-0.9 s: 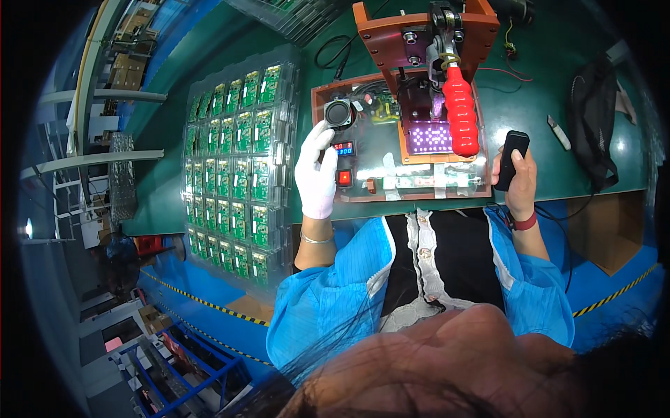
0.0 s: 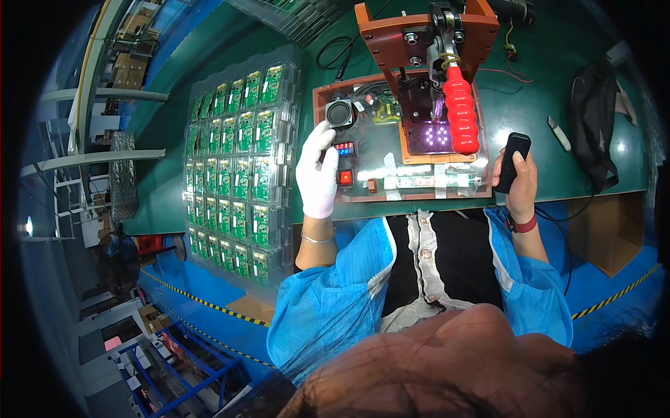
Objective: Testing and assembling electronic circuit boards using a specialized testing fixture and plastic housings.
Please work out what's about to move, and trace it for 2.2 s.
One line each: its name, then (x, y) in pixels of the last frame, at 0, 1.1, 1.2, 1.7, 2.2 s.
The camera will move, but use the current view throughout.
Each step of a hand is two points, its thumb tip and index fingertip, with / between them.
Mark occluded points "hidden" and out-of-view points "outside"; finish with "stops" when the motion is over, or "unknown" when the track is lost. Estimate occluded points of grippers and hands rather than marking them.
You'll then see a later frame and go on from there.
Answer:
black remote control: (513, 162) (538, 144) (534, 143) (532, 156) (538, 147)
right hand: (515, 152)/(500, 148) (534, 147)/(539, 115) (531, 146)/(536, 115) (530, 150)/(521, 128) (541, 141)/(531, 119)

